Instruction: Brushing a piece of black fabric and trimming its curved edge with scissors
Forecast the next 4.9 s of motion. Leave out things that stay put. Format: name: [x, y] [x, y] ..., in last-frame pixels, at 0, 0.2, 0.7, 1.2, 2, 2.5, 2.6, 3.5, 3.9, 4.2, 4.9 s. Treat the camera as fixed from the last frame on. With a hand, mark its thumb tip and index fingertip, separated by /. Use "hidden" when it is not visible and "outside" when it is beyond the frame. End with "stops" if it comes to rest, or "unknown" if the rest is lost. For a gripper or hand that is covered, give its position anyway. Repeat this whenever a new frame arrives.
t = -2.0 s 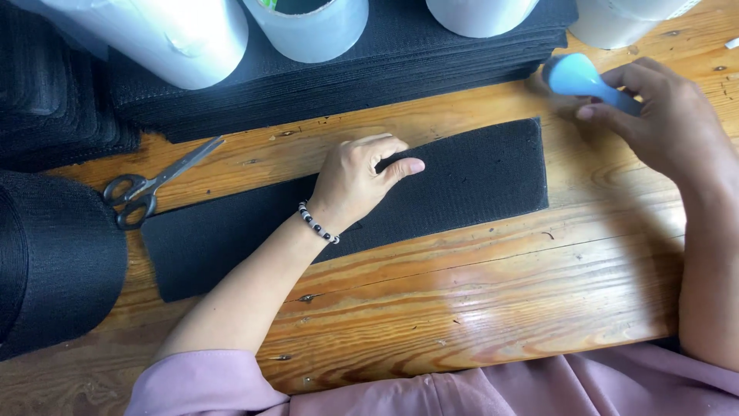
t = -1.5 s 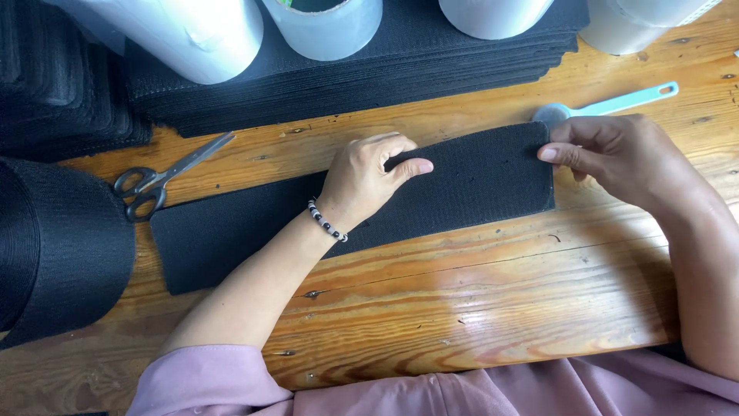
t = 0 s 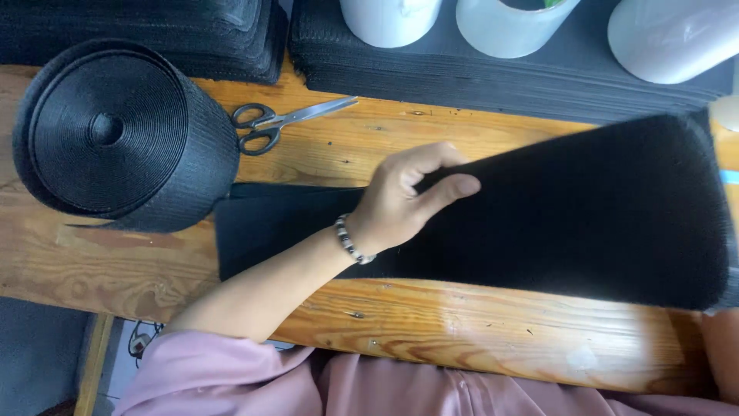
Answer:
long black fabric strip: [473, 231] [474, 217] [164, 143] [351, 116] [442, 198] [421, 210] [417, 206] stops
black-handled scissors: [282, 120] [282, 120] [280, 118] [473, 154] [652, 197] [656, 176] stops
left hand: [475, 181]/[473, 180] [348, 164]/[354, 133] [210, 82]/[227, 68] [279, 73]/[295, 72] [507, 159]/[487, 160] [504, 176]/[489, 167] [505, 167]/[489, 162] [519, 171]/[504, 167] [515, 171]/[501, 166] [516, 172]/[500, 166] [510, 158]/[500, 156]
right hand: [582, 147]/[576, 152] [540, 176]/[542, 172] [330, 143]/[321, 112] [519, 185]/[522, 171] [603, 248]/[624, 239] [609, 209]/[632, 203] [596, 210]/[604, 195] [595, 196]/[589, 199] [596, 194]/[581, 195] [593, 192]/[578, 194] [583, 213]/[576, 210]

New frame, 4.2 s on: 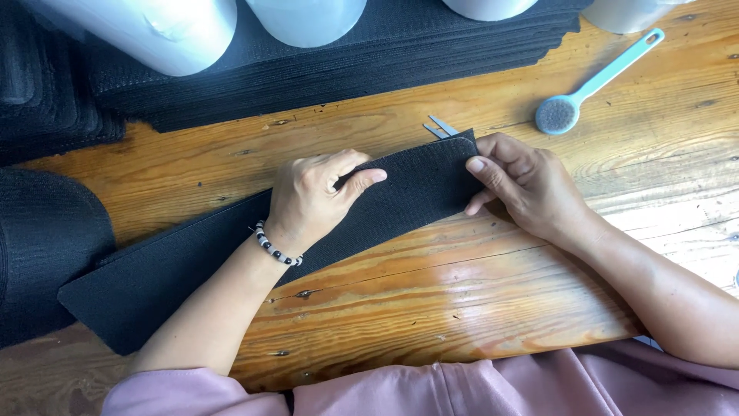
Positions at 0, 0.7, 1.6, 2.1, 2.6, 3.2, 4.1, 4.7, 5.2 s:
left hand: [381, 171]/[367, 166] [367, 159]/[361, 157] [418, 142]/[411, 144] [411, 135]/[405, 138] [408, 140]/[393, 146] [408, 158]/[400, 141] [403, 166]/[353, 169] [401, 164]/[365, 176] [402, 165]/[367, 172]
right hand: [475, 163]/[464, 167] [475, 185]/[470, 183] [466, 191]/[460, 191] [459, 186]/[455, 203] [462, 190]/[474, 209] [459, 189]/[458, 200] [460, 187]/[473, 192] [468, 177]/[475, 187] [471, 178]/[476, 184]

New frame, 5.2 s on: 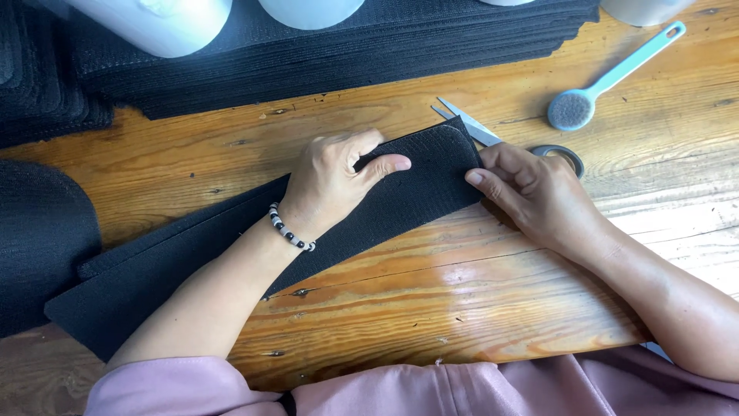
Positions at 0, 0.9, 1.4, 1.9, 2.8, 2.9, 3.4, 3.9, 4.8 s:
long black fabric strip: [283, 233] [288, 226] [293, 226] [282, 219] [283, 216] [282, 216] [279, 214] stops
black-handled scissors: [498, 144] [509, 151] [507, 142] [500, 146] [521, 129] [529, 130] [505, 178] stops
left hand: [406, 158]/[369, 166] [395, 152]/[362, 156] [392, 148]/[355, 156] [380, 136]/[348, 144] [376, 135]/[345, 143] [377, 134]/[344, 144] [362, 126]/[339, 130] [359, 123]/[339, 125] [362, 126]/[343, 125]
right hand: [477, 174]/[482, 180] [534, 208]/[567, 184] [539, 187]/[562, 147] [539, 190]/[569, 120] [555, 171]/[554, 143] [560, 172]/[562, 148] [505, 243]/[509, 205] [507, 238]/[516, 206] [501, 237]/[523, 207]

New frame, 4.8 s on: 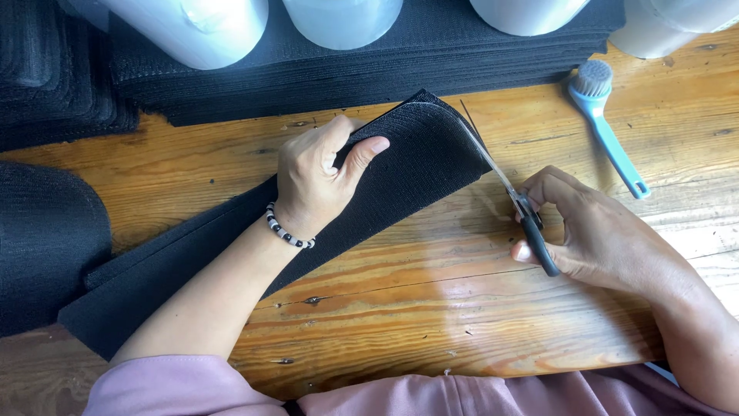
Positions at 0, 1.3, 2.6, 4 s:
left hand: [382, 141]/[363, 140] [381, 142]/[360, 141] [384, 148]/[364, 140] [391, 159]/[363, 153]

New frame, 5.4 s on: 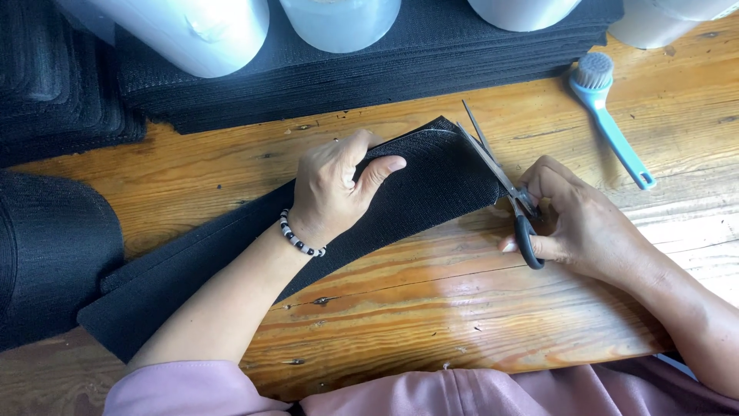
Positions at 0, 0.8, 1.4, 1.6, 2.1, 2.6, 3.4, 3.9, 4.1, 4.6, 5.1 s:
black-handled scissors: [512, 193] [513, 193] [504, 172] stops
left hand: [400, 163]/[375, 157] [406, 169]/[383, 161] [401, 155]/[364, 162] [400, 153]/[360, 165] [402, 150]/[363, 163] [402, 149]/[368, 158] [403, 151]/[364, 162] stops
right hand: [500, 246]/[537, 215] [501, 249]/[529, 215] [501, 226]/[526, 194] [498, 226]/[512, 199] [499, 227]/[527, 206] [498, 226]/[530, 204] [497, 229]/[532, 203] stops

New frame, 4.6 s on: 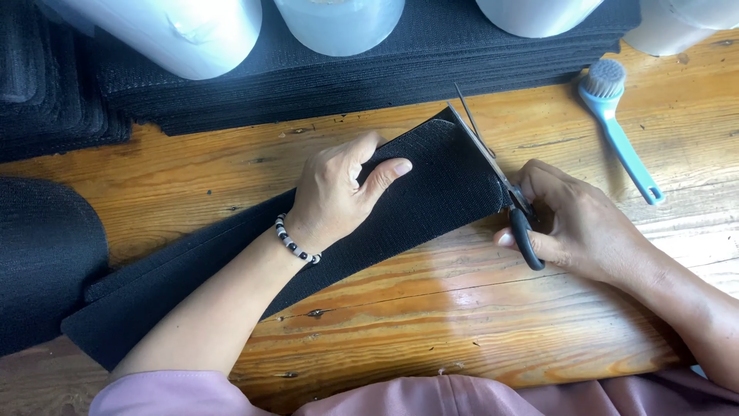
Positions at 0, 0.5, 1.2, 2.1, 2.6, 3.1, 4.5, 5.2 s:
left hand: [404, 165]/[368, 170] [406, 166]/[366, 173] [405, 167]/[364, 175] [412, 164]/[369, 178] [405, 160]/[380, 172] [405, 165]/[378, 168] [404, 147]/[383, 172] [400, 145]/[378, 177]

